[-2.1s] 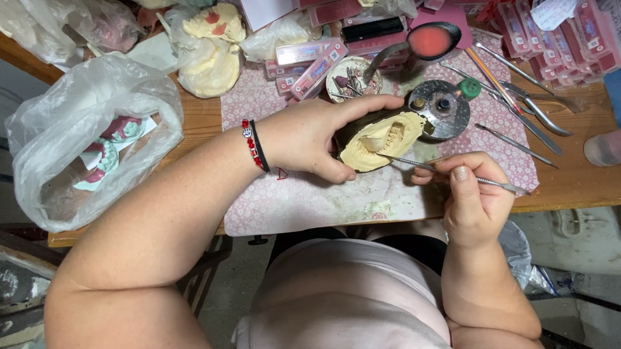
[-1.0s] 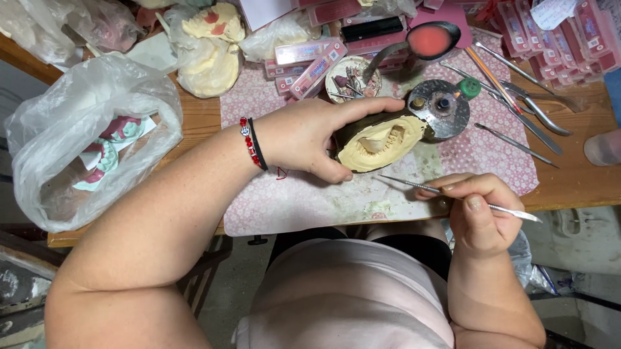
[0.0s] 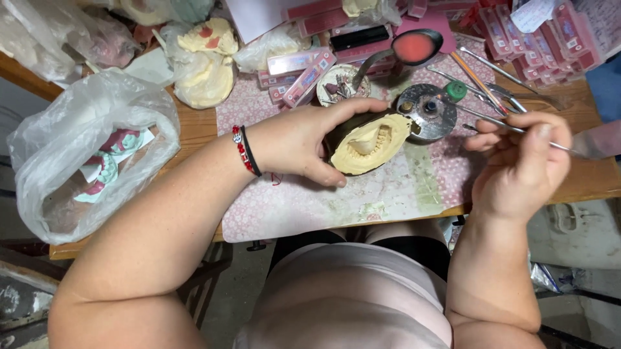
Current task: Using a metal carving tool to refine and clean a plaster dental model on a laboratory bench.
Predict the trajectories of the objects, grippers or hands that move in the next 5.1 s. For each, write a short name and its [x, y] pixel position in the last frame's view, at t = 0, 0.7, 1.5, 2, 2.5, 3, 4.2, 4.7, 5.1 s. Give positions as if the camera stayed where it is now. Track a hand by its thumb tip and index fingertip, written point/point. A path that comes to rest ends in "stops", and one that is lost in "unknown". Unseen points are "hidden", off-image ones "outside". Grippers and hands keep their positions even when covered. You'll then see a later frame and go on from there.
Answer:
left hand: [336, 184]/[382, 107] [339, 195]/[390, 106] [342, 195]/[390, 103] stops
right hand: [543, 124]/[518, 125] [538, 128]/[507, 126] [536, 126]/[508, 128] [531, 130]/[511, 129] [527, 132]/[509, 128] stops

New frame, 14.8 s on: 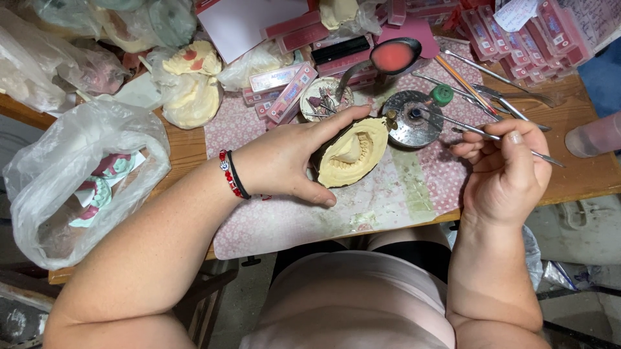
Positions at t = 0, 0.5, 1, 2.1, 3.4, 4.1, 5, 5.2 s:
metal carving tool: [492, 137] [493, 137] [492, 136] [428, 192] [390, 173] [396, 177] [415, 158] [411, 182]
right hand: [507, 135]/[494, 130] [508, 135]/[495, 130] [508, 135]/[495, 130] [439, 193]/[426, 189] [373, 159]/[375, 174] [380, 176]/[370, 174] [403, 144]/[389, 167] [416, 178]/[391, 175]

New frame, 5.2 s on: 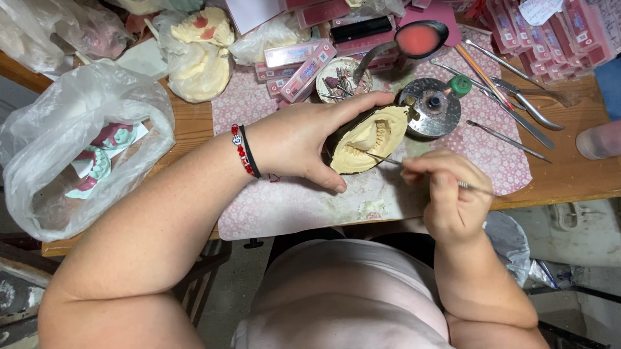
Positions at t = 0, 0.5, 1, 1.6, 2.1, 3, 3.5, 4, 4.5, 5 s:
metal carving tool: [432, 174] [445, 176] [443, 181] [441, 176] [445, 170] [448, 182] [457, 177] [450, 180] [535, 175] [513, 128]
right hand: [440, 170]/[410, 166] [455, 170]/[440, 171] [449, 176]/[433, 174] [450, 171]/[436, 171] [444, 163]/[429, 164] [456, 184]/[438, 179] [462, 167]/[443, 171] [452, 170]/[437, 168] [546, 165]/[525, 160] [540, 124]/[519, 124]

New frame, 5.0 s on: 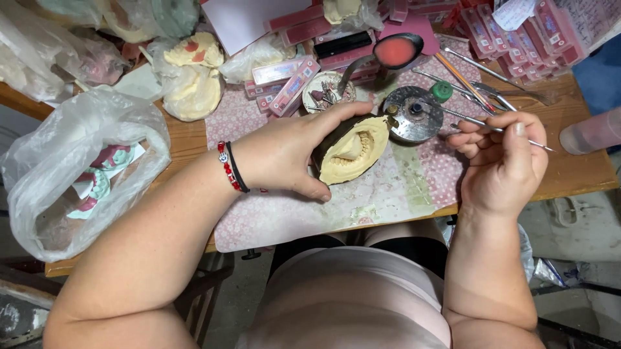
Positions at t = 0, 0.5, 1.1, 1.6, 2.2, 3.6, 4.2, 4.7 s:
left hand: [323, 203]/[370, 108] [325, 199]/[372, 109] [330, 201]/[371, 106] [331, 203]/[369, 94] [330, 200]/[369, 98] stops

